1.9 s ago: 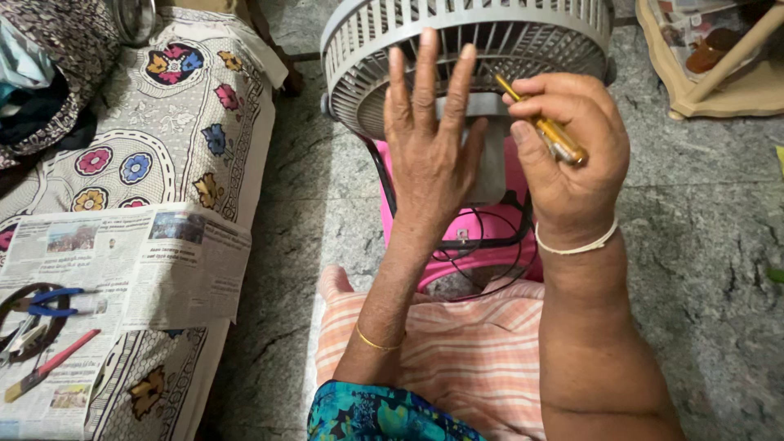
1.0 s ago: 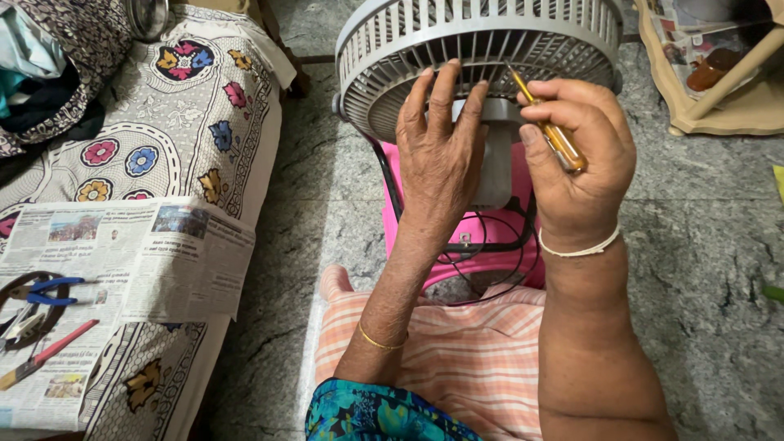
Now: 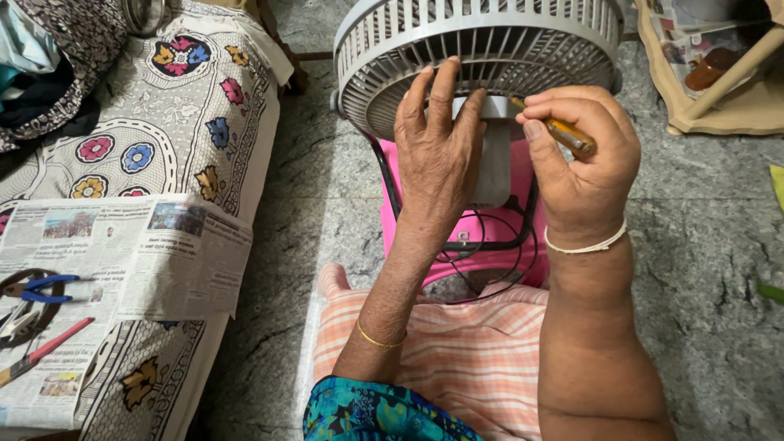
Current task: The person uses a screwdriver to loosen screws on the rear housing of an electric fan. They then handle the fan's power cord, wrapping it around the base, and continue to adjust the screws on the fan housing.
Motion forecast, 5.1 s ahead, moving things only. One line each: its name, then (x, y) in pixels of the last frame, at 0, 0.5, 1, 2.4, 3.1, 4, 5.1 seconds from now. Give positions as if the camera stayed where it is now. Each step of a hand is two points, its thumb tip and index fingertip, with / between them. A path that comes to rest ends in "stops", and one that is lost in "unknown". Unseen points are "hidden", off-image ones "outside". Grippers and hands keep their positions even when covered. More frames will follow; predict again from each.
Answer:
yellow-handled screwdriver: (559, 129) (566, 121) (565, 124) (578, 121) (567, 116) (584, 112) (559, 118)
right hand: (526, 116)/(536, 117) (538, 111)/(543, 112) (538, 116)/(547, 109) (573, 115)/(582, 103) (544, 115)/(566, 102) (558, 117)/(581, 102) (544, 108)/(562, 104)

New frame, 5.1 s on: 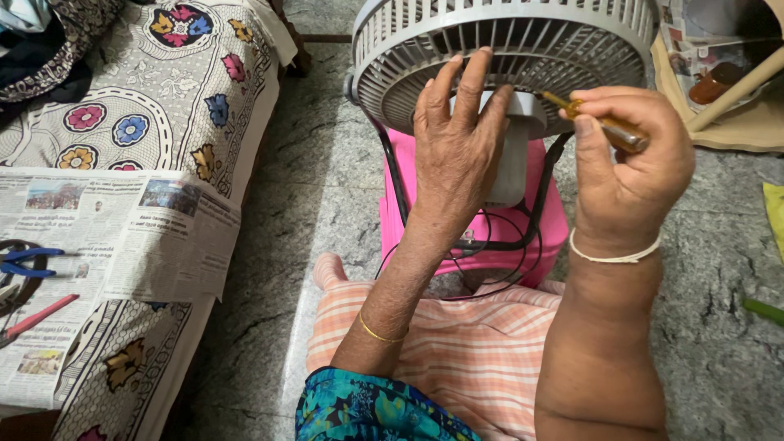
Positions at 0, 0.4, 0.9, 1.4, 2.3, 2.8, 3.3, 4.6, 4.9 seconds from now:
yellow-handled screwdriver: (595, 121) (599, 120) (612, 120) (620, 122) (604, 118) (592, 113) (584, 109) (538, 146) (499, 172)
grey electric fan: (502, 83) (501, 83) (501, 85) (502, 84) (494, 81) (464, 101) (471, 100) (468, 94) (467, 93)
left hand: (493, 117)/(501, 86) (493, 119)/(500, 86) (491, 120)/(500, 87) (494, 120)/(502, 86) (494, 117)/(498, 84) (512, 105)/(511, 79) (512, 104)/(513, 81) (459, 110)/(467, 65) (461, 112)/(464, 70)
right hand: (580, 110)/(600, 107) (583, 109)/(598, 105) (602, 109)/(615, 106) (604, 102)/(619, 103) (596, 102)/(616, 104) unknown

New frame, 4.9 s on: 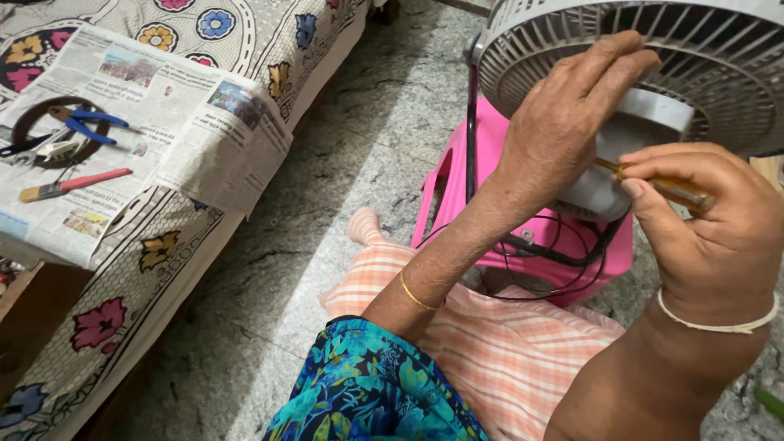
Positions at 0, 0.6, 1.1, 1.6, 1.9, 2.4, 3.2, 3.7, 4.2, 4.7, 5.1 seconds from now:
yellow-handled screwdriver: (654, 183) (742, 173) (782, 183) outside outside outside outside outside (771, 178) (757, 176) (752, 177)
grey electric fan: (627, 88) (633, 83) (654, 82) (669, 85) (667, 87) (664, 89) (656, 89) (657, 86) stops
left hand: (605, 107)/(642, 61) (593, 111)/(643, 65) (640, 112)/(656, 72) (632, 119)/(657, 84) stops
right hand: (631, 184)/(642, 169) (711, 156)/(728, 152) (764, 159)/(772, 166) outside outside outside outside (760, 180)/(782, 178) (744, 160)/(771, 162) (727, 164)/(749, 166) (726, 164)/(741, 164)

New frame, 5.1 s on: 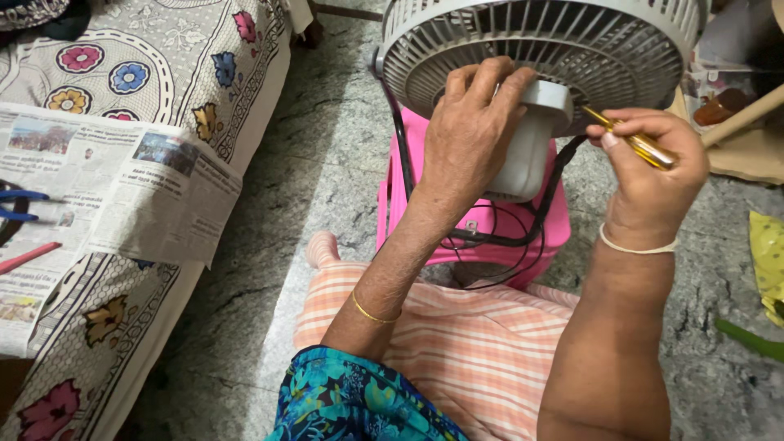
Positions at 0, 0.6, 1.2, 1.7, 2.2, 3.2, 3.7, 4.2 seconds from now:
yellow-handled screwdriver: (631, 138) (633, 138) (609, 152) (635, 144) (645, 146) (657, 131) (600, 115) (660, 127)
right hand: (609, 132)/(620, 129) (629, 136)/(638, 127) (599, 152)/(607, 142) (627, 143)/(637, 135) (657, 138)/(656, 134) (667, 121)/(669, 121) (598, 110)/(615, 110) (661, 117)/(676, 118)

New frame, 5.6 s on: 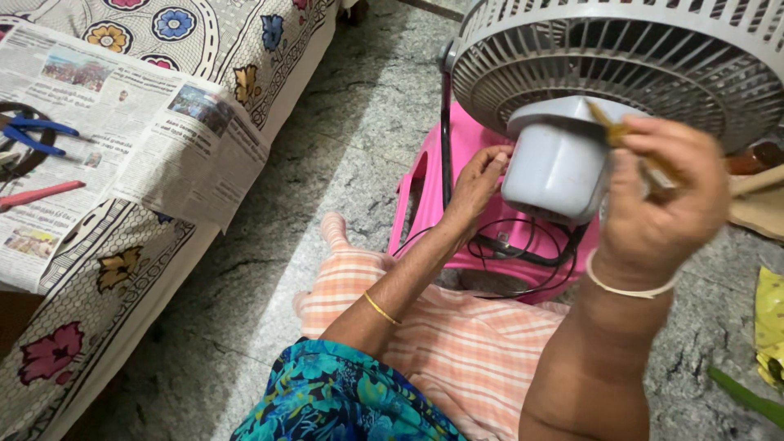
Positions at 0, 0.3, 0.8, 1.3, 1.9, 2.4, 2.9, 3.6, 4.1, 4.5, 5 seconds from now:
yellow-handled screwdriver: (632, 147) (594, 145) (597, 146) (585, 154) (576, 148) (595, 149) (621, 146) (663, 149) (679, 149) (680, 153) (757, 167)
left hand: (501, 156)/(512, 152) (502, 154)/(508, 141) (497, 146)/(483, 118) (499, 147)/(483, 118) (503, 146)/(483, 109) stops
right hand: (617, 133)/(634, 136) (567, 147)/(588, 147) (567, 159)/(586, 155) (562, 164)/(577, 159) (555, 154)/(573, 152) (570, 155)/(589, 153) (597, 160)/(617, 158) (636, 153)/(655, 150) (660, 141)/(684, 149) (665, 152)/(691, 156) (739, 159)/(764, 161)

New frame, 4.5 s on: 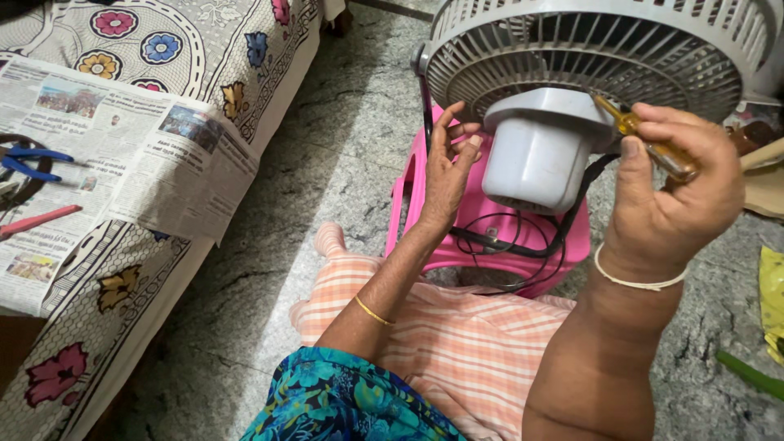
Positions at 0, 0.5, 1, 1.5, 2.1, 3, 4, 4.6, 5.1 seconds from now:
yellow-handled screwdriver: (644, 137) (726, 146) (750, 157) (653, 91) (769, 129) outside outside outside outside
left hand: (476, 141)/(458, 106) (476, 138)/(459, 108) (489, 138)/(484, 98) (486, 144)/(489, 111) (486, 143)/(491, 112) (486, 141)/(492, 112) (485, 141)/(490, 112) stops
right hand: (630, 137)/(654, 139) (707, 139)/(732, 139) (738, 152)/(764, 150) (629, 92)/(663, 96) (758, 120)/outside outside (779, 130)/outside outside outside

